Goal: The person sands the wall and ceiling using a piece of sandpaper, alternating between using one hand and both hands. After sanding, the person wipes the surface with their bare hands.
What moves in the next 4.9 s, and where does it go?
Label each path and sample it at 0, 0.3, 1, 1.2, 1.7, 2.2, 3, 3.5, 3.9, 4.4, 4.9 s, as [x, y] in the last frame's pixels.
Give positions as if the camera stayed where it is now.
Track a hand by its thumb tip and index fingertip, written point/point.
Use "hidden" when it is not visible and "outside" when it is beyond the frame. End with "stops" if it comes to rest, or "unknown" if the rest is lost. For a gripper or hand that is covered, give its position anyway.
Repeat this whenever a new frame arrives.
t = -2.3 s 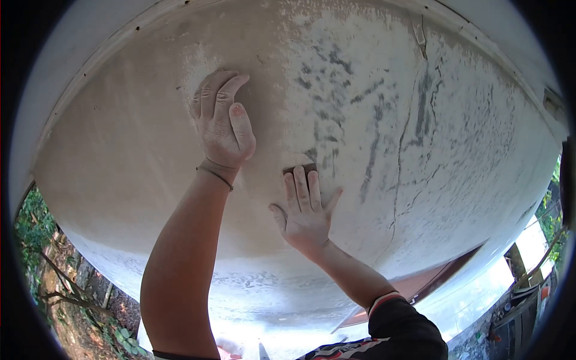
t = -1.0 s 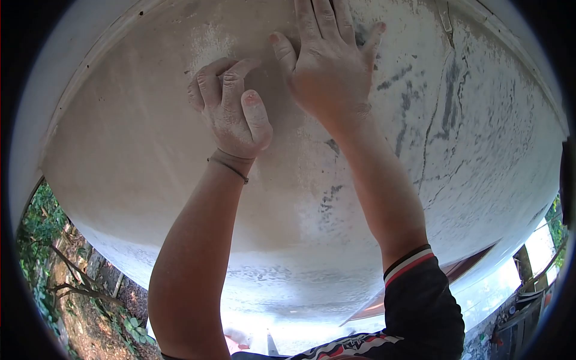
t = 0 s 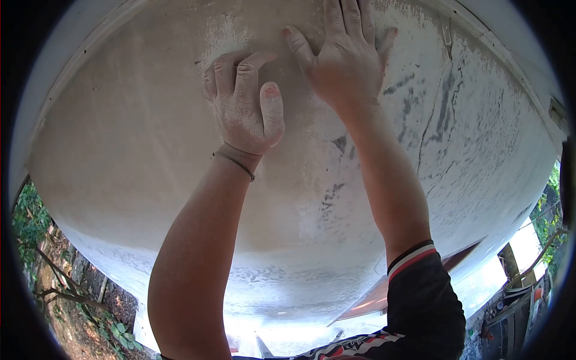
dark brown piece of sandpaper: hidden [326, 135] [337, 9] [324, 110] [325, 86] [323, 91] [338, 28] [338, 12] [323, 115] [322, 143] [313, 150]
left hand: [277, 81]/[270, 56] [273, 81]/[267, 55] [284, 76]/[267, 50] [280, 77]/[266, 51] [270, 74]/[253, 47] [259, 77]/[249, 50] [258, 74]/[250, 51] [259, 74]/[253, 53] [261, 75]/[255, 52] stops
right hand: [292, 39]/outside [285, 165]/[308, 125] [290, 42]/outside [293, 141]/[313, 96] [290, 121]/[310, 76] [288, 129]/[307, 87] [298, 58]/[320, 18] [294, 46]/[321, 8] [293, 143]/[307, 107] [288, 173]/[306, 138] [282, 179]/[303, 141]

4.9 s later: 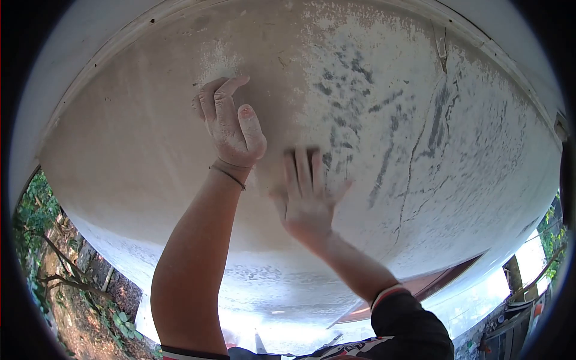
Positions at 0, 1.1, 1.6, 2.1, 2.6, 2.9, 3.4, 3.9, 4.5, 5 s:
dark brown piece of sandpaper: [302, 163] [306, 177] [304, 192] [308, 187] [314, 145] [319, 96] [317, 53] [317, 40] [317, 76] [306, 70]
left hand: [246, 104]/[243, 77] [248, 97]/[249, 77] [302, 228]/[307, 202] [329, 216]/[315, 188] [343, 167]/[319, 131] [356, 121]/[330, 77] [358, 84]/[326, 37] [361, 59]/[326, 9] [360, 104]/[323, 55] [342, 73]/[301, 27]
right hand: [273, 189]/[292, 155] [290, 202]/[292, 177] [313, 202]/[310, 177] [421, 25]/[421, 19] [427, 33]/[427, 31] [428, 35]/[427, 30] [439, 41]/[440, 36] stops

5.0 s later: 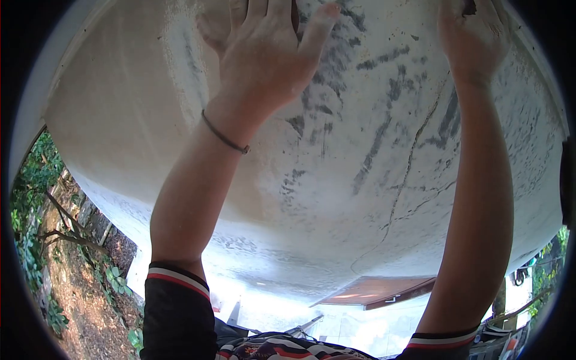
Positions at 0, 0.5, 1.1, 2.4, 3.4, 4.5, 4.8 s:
dark brown piece of sandpaper: [273, 11] outside hidden [270, 112] outside outside [263, 162]
left hand: [322, 15]/outside [331, 15]/outside outside [318, 145]/[278, 99] [344, 28]/outside outside [311, 183]/[271, 145]
right hand: outside outside outside outside [466, 2]/outside [467, 3]/outside [469, 2]/[462, 0]

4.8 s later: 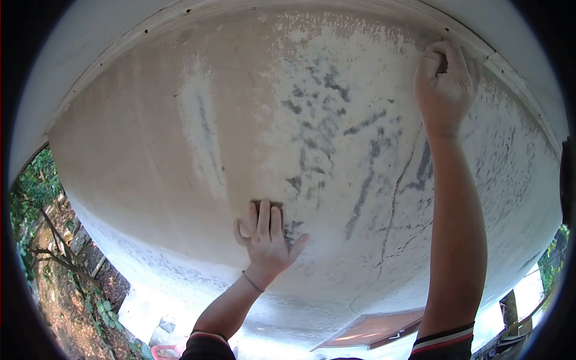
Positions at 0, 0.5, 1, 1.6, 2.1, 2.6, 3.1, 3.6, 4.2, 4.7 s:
dark brown piece of sandpaper: [266, 214] [276, 151] [279, 94] [288, 95] [283, 69] [277, 43] [281, 122] [277, 216] [270, 239] [268, 179]
left hand: [308, 231]/[273, 200] [326, 185]/[285, 136] [336, 136]/[291, 77] [347, 139]/[297, 79] [331, 62]/[278, 14] [336, 75]/[287, 23] [341, 166]/[294, 108] [325, 242]/[286, 208] [310, 256]/[276, 230] [321, 213]/[277, 174]

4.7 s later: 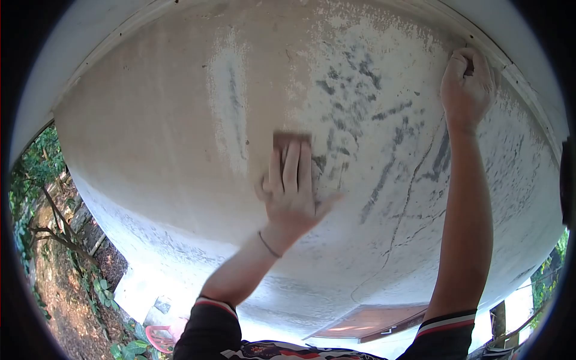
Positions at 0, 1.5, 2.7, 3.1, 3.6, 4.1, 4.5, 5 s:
dark brown piece of sandpaper: [292, 157] [283, 177] [289, 194] [289, 131] [305, 48] [299, 99] [293, 145] [294, 150]
left hand: [341, 194]/[302, 152] [318, 202]/[289, 166] [329, 224]/[298, 190] [339, 164]/[299, 120] [360, 92]/[322, 38] [355, 95]/[314, 43] [289, 131]/[282, 101] [228, 103]/[245, 87]
right hand: [461, 59]/[453, 55] [452, 56]/[453, 49] [456, 56]/[451, 52] [459, 57]/[452, 53] [460, 60]/[456, 57] [461, 60]/[457, 55] [438, 79]/[431, 69] [280, 191]/[288, 156]

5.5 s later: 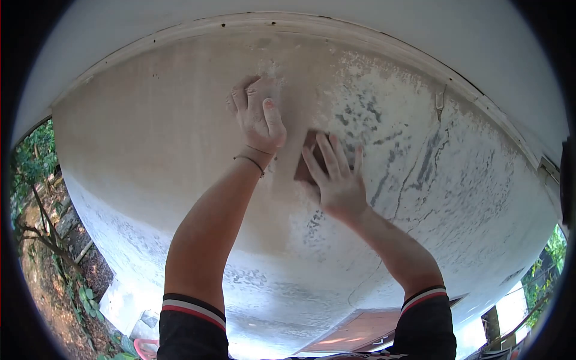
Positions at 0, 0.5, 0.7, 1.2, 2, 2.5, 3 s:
dark brown piece of sandpaper: [314, 157] [315, 160] [294, 229] [292, 244] [322, 140] [303, 237] [298, 234]
left hand: [275, 99]/[271, 80] [274, 99]/[275, 86] [276, 97]/[276, 87] [275, 96]/[277, 88] [279, 100]/[281, 92] [278, 100]/[278, 94] [271, 98]/[276, 91]
right hand: [303, 186]/[305, 152] [302, 183]/[305, 149] [293, 247]/[285, 225] [290, 261]/[282, 244] [312, 172]/[307, 132] [300, 254]/[293, 235] [289, 252]/[285, 233]

